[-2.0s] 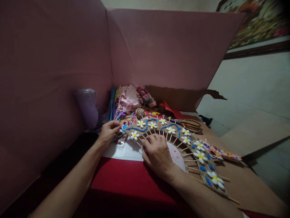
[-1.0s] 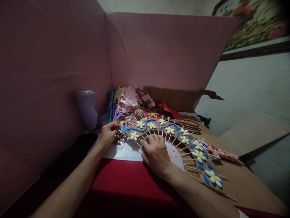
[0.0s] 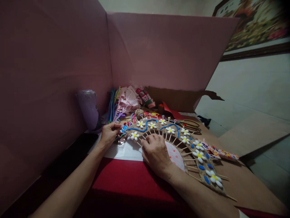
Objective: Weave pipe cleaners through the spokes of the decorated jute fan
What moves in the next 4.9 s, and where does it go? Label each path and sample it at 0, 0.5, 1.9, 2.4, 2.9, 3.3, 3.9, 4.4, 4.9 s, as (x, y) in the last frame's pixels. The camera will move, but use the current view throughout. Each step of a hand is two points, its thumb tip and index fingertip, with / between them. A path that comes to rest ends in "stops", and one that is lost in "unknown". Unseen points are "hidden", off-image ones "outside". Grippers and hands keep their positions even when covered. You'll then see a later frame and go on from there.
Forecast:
left hand: (124, 128)/(122, 127) (124, 128)/(123, 127) (123, 128)/(122, 127) (123, 128)/(122, 127) (124, 128)/(122, 127) (124, 128)/(122, 127) (118, 124)/(117, 123) (140, 137)/(138, 136) (137, 136)/(135, 131)
right hand: (144, 149)/(143, 145) (144, 149)/(143, 144) (144, 148)/(143, 145) (144, 148)/(144, 145) (144, 149)/(143, 145) (144, 148)/(143, 144) (144, 148)/(142, 140) (143, 146)/(142, 134) (165, 136)/(164, 133)

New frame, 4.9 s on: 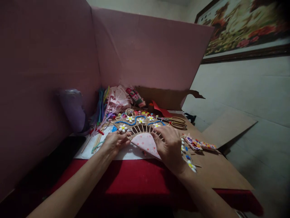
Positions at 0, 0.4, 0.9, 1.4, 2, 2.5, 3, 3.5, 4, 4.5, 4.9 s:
lavender pipe cleaner: (106, 119) (106, 119) (106, 119) (107, 115) (107, 108) (129, 70) (160, 75) (154, 82) (158, 90) (146, 86) (136, 78)
left hand: (127, 136)/(125, 131) (124, 137)/(121, 132) (105, 119)/(104, 118) (106, 125)/(105, 125) (105, 121)/(104, 122) (124, 113)/(123, 116) (141, 123)/(141, 124) (141, 126)/(142, 126) (143, 129)/(145, 130) (138, 124)/(139, 126) (125, 116)/(126, 117)
right hand: (153, 133)/(153, 131) (140, 153)/(138, 151) (139, 155)/(138, 154) (138, 156)/(137, 155) (137, 156)/(137, 157) (138, 154)/(138, 155) (137, 156)/(139, 157) (192, 147)/(193, 148) (187, 147)/(189, 147) (189, 144)/(186, 147) (186, 145)/(186, 147)

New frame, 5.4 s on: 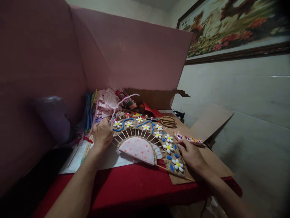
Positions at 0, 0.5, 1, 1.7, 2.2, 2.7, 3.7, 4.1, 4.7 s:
decorated jute fan: (142, 134) (138, 137) (130, 136) (127, 139) (122, 140) stops
lavender pipe cleaner: (120, 102) (110, 114) (127, 107) (141, 108) (142, 109) (141, 110) (140, 109) (147, 102) (166, 111)
left hand: (108, 123)/(110, 123) (101, 130)/(101, 128) (109, 128)/(111, 127) (121, 130)/(124, 130) (120, 130)/(123, 130) (121, 130)/(124, 130) (121, 129)/(125, 130) (131, 129)/(133, 133) (145, 139)/(146, 139)
right hand: (178, 144)/(176, 145) (173, 136)/(171, 137) (163, 127)/(162, 129) (155, 121)/(154, 125) (138, 113)/(137, 112) (144, 111)/(144, 114) (139, 117)/(143, 120) (143, 120)/(143, 122) (152, 123)/(150, 129)

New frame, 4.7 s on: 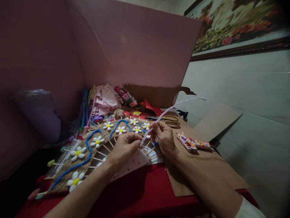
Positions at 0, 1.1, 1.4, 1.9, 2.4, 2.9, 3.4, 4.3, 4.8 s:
lavender pipe cleaner: (169, 109) (194, 116) (196, 157) (158, 117) (154, 115) (157, 108) (166, 113) (157, 112) (172, 131)
left hand: (144, 142)/(144, 142) (141, 138)/(140, 145) (139, 137)/(139, 143) (143, 141)/(144, 145) (141, 145)/(142, 147) (142, 144)/(142, 149) (141, 142)/(142, 146) (143, 142)/(143, 148) (141, 137)/(141, 145)
right hand: (152, 123)/(150, 129) (143, 138)/(144, 140) (142, 141)/(141, 143) (144, 136)/(146, 140) (144, 134)/(146, 140) (143, 136)/(145, 140) (144, 134)/(145, 140) (143, 134)/(146, 140) (143, 138)/(144, 140)

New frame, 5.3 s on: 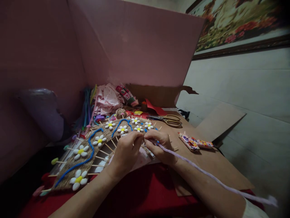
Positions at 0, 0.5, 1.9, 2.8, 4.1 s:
lavender pipe cleaner: (199, 169) (201, 168) (181, 176) (198, 168) (169, 119)
right hand: (145, 140)/(144, 143) (145, 140)/(144, 143) (146, 141)/(143, 142) (147, 141)/(147, 143) (146, 141)/(138, 135)

